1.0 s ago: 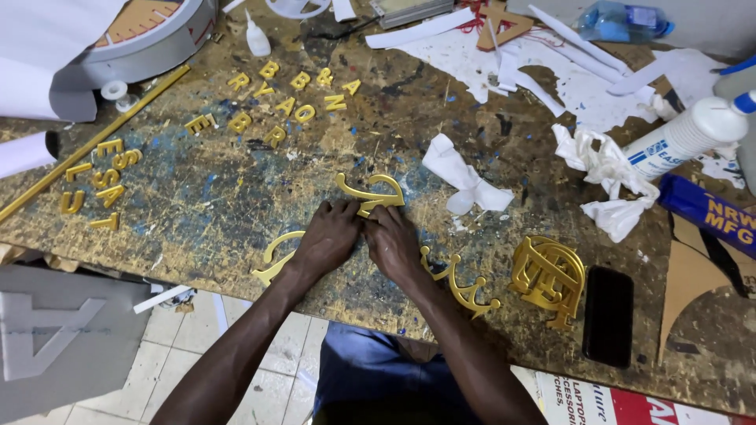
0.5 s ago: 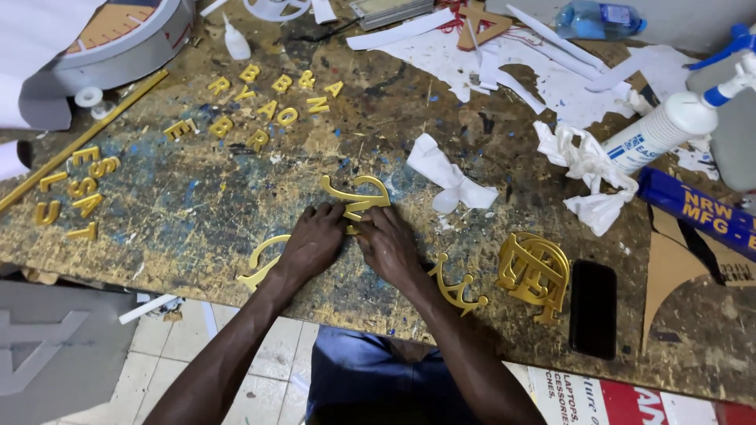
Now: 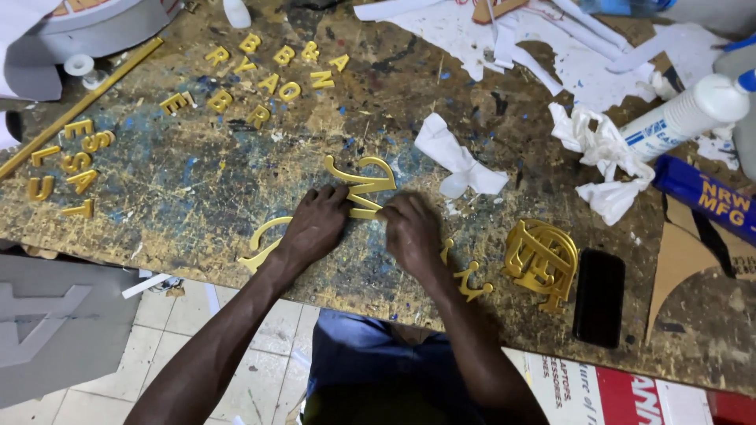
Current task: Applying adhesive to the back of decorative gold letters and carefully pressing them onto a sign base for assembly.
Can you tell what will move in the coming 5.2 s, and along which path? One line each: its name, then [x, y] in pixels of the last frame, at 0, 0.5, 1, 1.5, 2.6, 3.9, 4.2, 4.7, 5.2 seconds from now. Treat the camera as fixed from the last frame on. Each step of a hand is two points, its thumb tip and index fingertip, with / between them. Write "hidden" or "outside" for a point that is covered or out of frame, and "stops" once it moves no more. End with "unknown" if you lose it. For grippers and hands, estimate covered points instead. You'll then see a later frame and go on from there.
right hand: [390, 222]/[380, 218] [384, 218]/[379, 214] [391, 221]/[389, 215] [401, 222]/[395, 218] stops

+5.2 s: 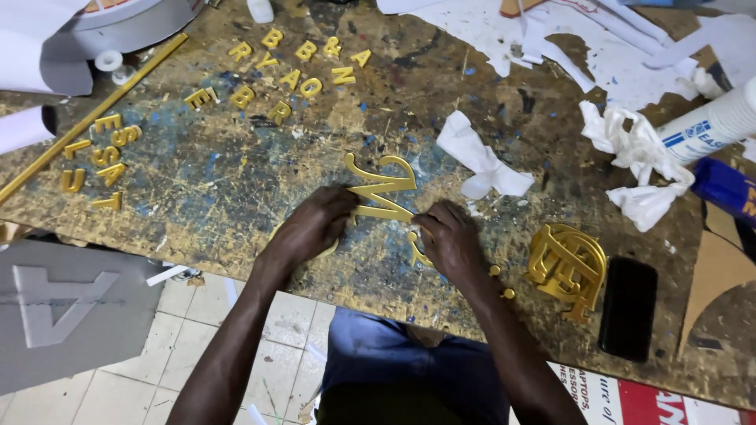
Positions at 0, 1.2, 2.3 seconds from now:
right hand: [424, 228]/[413, 224] [424, 223]/[411, 223] [428, 220]/[421, 203]

